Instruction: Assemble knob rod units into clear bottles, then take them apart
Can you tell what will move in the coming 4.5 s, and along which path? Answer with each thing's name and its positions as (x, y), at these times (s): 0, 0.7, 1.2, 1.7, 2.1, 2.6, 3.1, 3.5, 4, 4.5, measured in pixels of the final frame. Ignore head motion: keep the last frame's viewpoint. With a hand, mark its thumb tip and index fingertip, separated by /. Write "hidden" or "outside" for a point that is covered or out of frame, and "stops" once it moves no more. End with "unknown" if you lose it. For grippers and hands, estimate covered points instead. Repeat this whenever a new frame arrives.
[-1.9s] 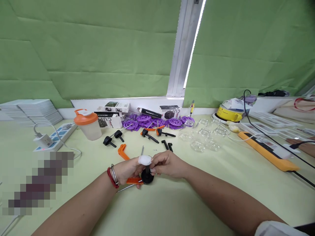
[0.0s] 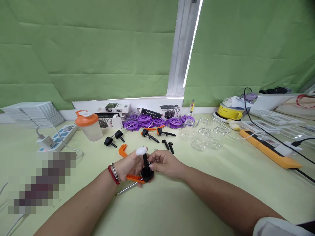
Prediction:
black knob rod unit with orange lever: (147, 173) (148, 175) (148, 174) (148, 174) (148, 174) (148, 175) (148, 175) (148, 175) (147, 175) (150, 166)
left hand: (148, 146)/(156, 162) (151, 149)/(158, 166) (152, 149)/(159, 164) (153, 152)/(158, 164) (153, 155)/(157, 166) (153, 155)/(156, 167) (152, 156)/(156, 166) (152, 156)/(156, 168) (153, 158)/(157, 168) (148, 150)/(158, 154)
right hand: (148, 168)/(149, 164) (154, 167)/(149, 169) (154, 165)/(151, 169) (155, 166)/(150, 169) (155, 168)/(150, 170) (153, 171)/(151, 170) (152, 171)/(152, 170) (152, 171)/(151, 170) (151, 171)/(150, 170) (153, 164)/(154, 157)

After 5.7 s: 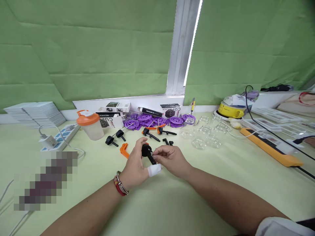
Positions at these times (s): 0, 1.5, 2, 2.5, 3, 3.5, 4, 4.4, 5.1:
left hand: (158, 167)/(148, 140) (159, 170)/(151, 143) (159, 169)/(150, 142) (158, 170)/(150, 144) (158, 170)/(151, 145) (159, 171)/(152, 145) stops
right hand: (153, 157)/(153, 156) (156, 157)/(152, 159) (155, 157)/(152, 156) (155, 157)/(151, 159) (156, 157)/(152, 161) (157, 158)/(152, 161) (156, 158)/(151, 161) (158, 158)/(153, 163) (158, 159)/(155, 163)

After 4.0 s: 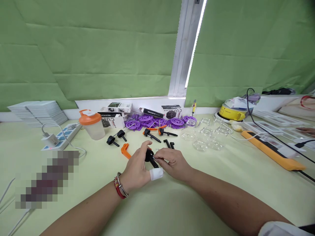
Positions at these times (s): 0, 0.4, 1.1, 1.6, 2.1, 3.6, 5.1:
black knob rod unit with orange lever: (150, 156) (151, 158) (151, 158) (152, 159) (152, 156) (135, 127) (134, 134)
black knob with metal rod: (121, 134) (121, 134) (121, 134) (121, 134) (121, 134) (121, 134) (112, 136)
left hand: (160, 171)/(154, 145) (160, 174)/(154, 146) (160, 174)/(156, 146) (160, 175)/(155, 146) (162, 172)/(153, 143) (110, 134)/(108, 131) (113, 134)/(109, 131)
right hand: (158, 159)/(153, 161) (159, 159)/(155, 163) (159, 159)/(156, 164) (159, 159)/(156, 164) (157, 156)/(156, 161) (140, 132)/(142, 134) (120, 140)/(121, 142)

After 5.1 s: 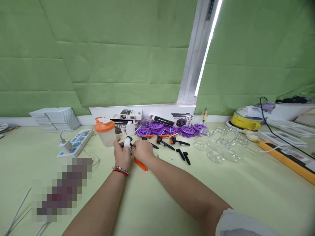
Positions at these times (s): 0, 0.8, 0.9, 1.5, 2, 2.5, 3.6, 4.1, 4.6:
black knob with metal rod: (126, 144) (124, 145) (125, 145) (158, 156) (161, 157) (161, 158) (172, 170) (162, 160) (152, 155)
orange L-shaped lever: (140, 163) (139, 159) (140, 158) (189, 148) (192, 151) (193, 152) (184, 167) (170, 154) (159, 149)
left hand: (128, 141)/(122, 138) (128, 141)/(125, 141) (128, 140)/(126, 141) (164, 158)/(162, 154) (168, 159)/(164, 155) (169, 160)/(165, 155) (181, 175)/(175, 158) (159, 152)/(160, 146) (150, 148)/(150, 143)
right hand: (133, 147)/(134, 150) (138, 165)/(144, 165) (140, 161)/(147, 163) (189, 152)/(188, 157) (189, 154)/(189, 159) (189, 155)/(189, 160) (182, 169)/(185, 174) (178, 163)/(172, 168) (162, 171)/(159, 172)

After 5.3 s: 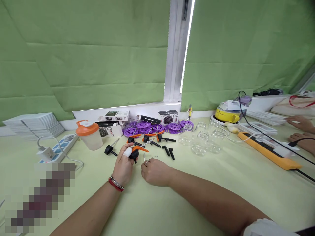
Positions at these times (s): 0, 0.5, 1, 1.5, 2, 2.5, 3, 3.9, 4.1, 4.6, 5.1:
black knob with metal rod: (134, 155) (135, 155) (136, 156) (150, 168) (152, 170) (152, 169) (151, 167) (151, 170) (148, 166) (140, 157) (140, 155)
orange L-shaped lever: (139, 148) (139, 148) (140, 149) (158, 164) (160, 166) (160, 164) (161, 168) (149, 162) (149, 163) (141, 149) (139, 147)
thin metal pin: (146, 159) (146, 161) (146, 167) (150, 155) (151, 157) (152, 158) hidden hidden hidden (146, 162) (145, 160)
left hand: (132, 148)/(134, 144) (132, 148)/(134, 144) (134, 149)/(136, 145) (148, 157)/(154, 156) (151, 160)/(157, 161) (150, 160)/(157, 160) (150, 158)/(155, 160) (158, 177)/(158, 156) (159, 176)/(159, 161) (146, 154)/(144, 153) (143, 152)/(141, 151)
right hand: (147, 172)/(148, 174) (146, 176)/(146, 177) (145, 178)/(145, 181) (154, 147)/(154, 147) (153, 150)/(153, 149) (154, 152)/(154, 150) (150, 159)/(149, 161) (151, 171)/(146, 172) (148, 177)/(146, 173) (171, 146)/(172, 147) (175, 151)/(175, 151)

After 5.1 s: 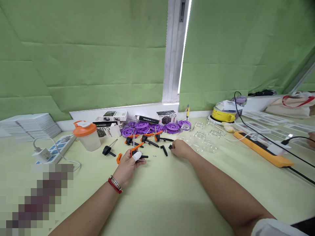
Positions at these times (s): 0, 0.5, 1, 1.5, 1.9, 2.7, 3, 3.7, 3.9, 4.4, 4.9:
black knob with metal rod: (138, 155) (138, 155) (137, 155) (139, 156) (139, 157) (138, 158) (136, 156) (140, 148) (141, 148) stops
orange L-shaped lever: (137, 147) (138, 147) (138, 146) (141, 148) (140, 149) (140, 149) (138, 148) (144, 151) (139, 146) hidden hidden
black plastic handle: (171, 147) (154, 158) (157, 155) (154, 162) (154, 162) (152, 163) (150, 164) (149, 168) (149, 169) (149, 172) (149, 174)
left hand: (141, 152)/(139, 151) (143, 153)/(141, 152) (141, 152)/(140, 152) (144, 155)/(143, 152) (147, 164)/(143, 152) (147, 163)/(142, 150) (144, 159)/(136, 147) (154, 178)/(138, 141) (154, 179)/(138, 141) (155, 181)/(141, 142) (154, 182)/(145, 145)
right hand: (173, 151)/(173, 151) (157, 161)/(155, 163) (154, 160)/(155, 162) (153, 158)/(153, 167) (153, 160)/(153, 168) (151, 160)/(151, 168) (149, 160)/(149, 168) (147, 161)/(147, 171) (146, 162)/(147, 172) (145, 162)/(146, 173) (145, 163)/(145, 175)

